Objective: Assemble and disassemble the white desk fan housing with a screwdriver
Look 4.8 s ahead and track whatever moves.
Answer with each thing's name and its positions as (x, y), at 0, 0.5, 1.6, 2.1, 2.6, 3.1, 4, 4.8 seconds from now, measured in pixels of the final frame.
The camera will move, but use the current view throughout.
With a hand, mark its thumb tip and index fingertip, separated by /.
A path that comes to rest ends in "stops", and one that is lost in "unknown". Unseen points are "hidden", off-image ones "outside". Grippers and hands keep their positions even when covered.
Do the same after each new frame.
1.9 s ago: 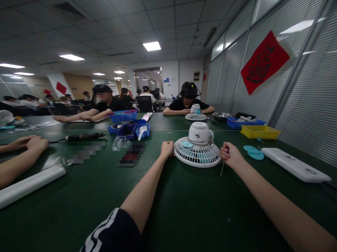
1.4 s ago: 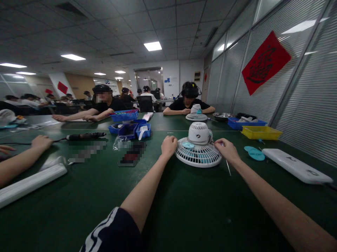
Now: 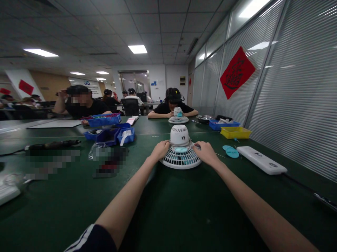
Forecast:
white desk fan housing: (180, 149) (182, 168) (183, 171) (184, 170) (181, 170) stops
left hand: (167, 143)/(170, 143) (161, 145)/(164, 149) (179, 146)/(179, 146) unknown
right hand: (193, 147)/(193, 147) (195, 146)/(196, 154) (186, 147)/(184, 149) (182, 147)/(180, 146) unknown

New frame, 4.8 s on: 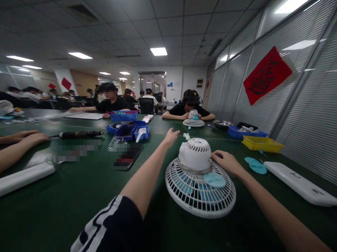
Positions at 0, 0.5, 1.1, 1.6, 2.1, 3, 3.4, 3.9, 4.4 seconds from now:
purple-handled screwdriver: (219, 156) (216, 158) (235, 137) (224, 116) (234, 118) (215, 118) (211, 121) stops
small white plastic part: (186, 136) (191, 127) stops
left hand: (181, 131)/(180, 131) (181, 145)/(181, 147) (190, 132)/(193, 138) (188, 137)/(189, 134) (188, 146)/(188, 142) (193, 152)/(187, 144) stops
right hand: (210, 153)/(211, 159) (207, 157)/(206, 160) (223, 138)/(222, 143) (217, 110)/(213, 123) (228, 109)/(219, 121) (209, 117)/(208, 122) (205, 122)/(204, 125) (202, 124)/(203, 128) (202, 123)/(204, 129)

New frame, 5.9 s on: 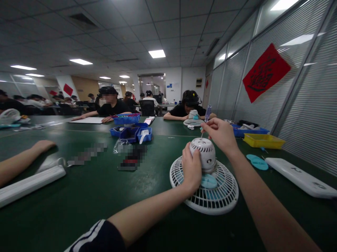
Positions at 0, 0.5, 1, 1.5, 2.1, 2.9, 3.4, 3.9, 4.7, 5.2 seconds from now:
purple-handled screwdriver: (206, 121) (207, 121) (207, 120) (216, 127) (207, 121) stops

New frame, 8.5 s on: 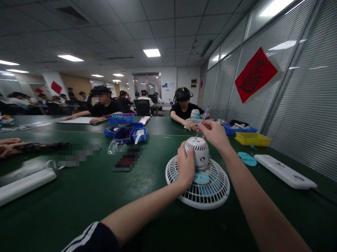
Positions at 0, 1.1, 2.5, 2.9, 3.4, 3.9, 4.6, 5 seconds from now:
purple-handled screwdriver: (203, 121) (244, 111) (211, 133) (210, 133) (212, 133) (215, 134) (220, 130) (223, 125)
round light blue cap: (202, 178) (201, 174) (195, 138) (195, 137) (195, 138) stops
left hand: (189, 148)/(186, 142) (194, 177)/(197, 175) (185, 130)/(188, 131) (188, 133)/(191, 137) (184, 140)/(190, 140) (186, 143)/(191, 141) (182, 151)/(184, 149) (181, 159)/(181, 155)
right hand: (199, 125)/(196, 129) (232, 109)/(224, 111) (199, 137)/(208, 138) (198, 137)/(206, 138) (197, 135)/(207, 137) (202, 137)/(211, 140) (203, 132)/(211, 139) (206, 119)/(212, 130)

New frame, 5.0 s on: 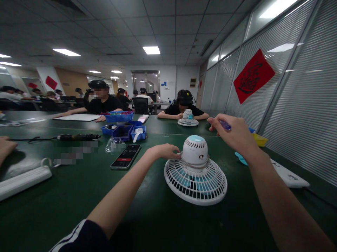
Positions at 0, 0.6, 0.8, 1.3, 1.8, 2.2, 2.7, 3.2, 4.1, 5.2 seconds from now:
white desk fan housing: (195, 172) (195, 170) (196, 170) (196, 141) (201, 126) stops
purple-handled screwdriver: (222, 124) (205, 193) (196, 190) (195, 154) (205, 158) stops
left hand: (180, 157)/(179, 153) (171, 155)/(171, 156) (169, 153)/(170, 153) (167, 150)/(168, 150) (171, 152)/(172, 152) (174, 155)/(176, 152) (172, 155)/(173, 153) (172, 155)/(174, 153) (169, 153)/(170, 142) (174, 151)/(171, 143)
right hand: (206, 118)/(212, 129) (198, 198)/(194, 196) (187, 196)/(185, 189) (195, 153)/(191, 153) (202, 158)/(202, 160) stops

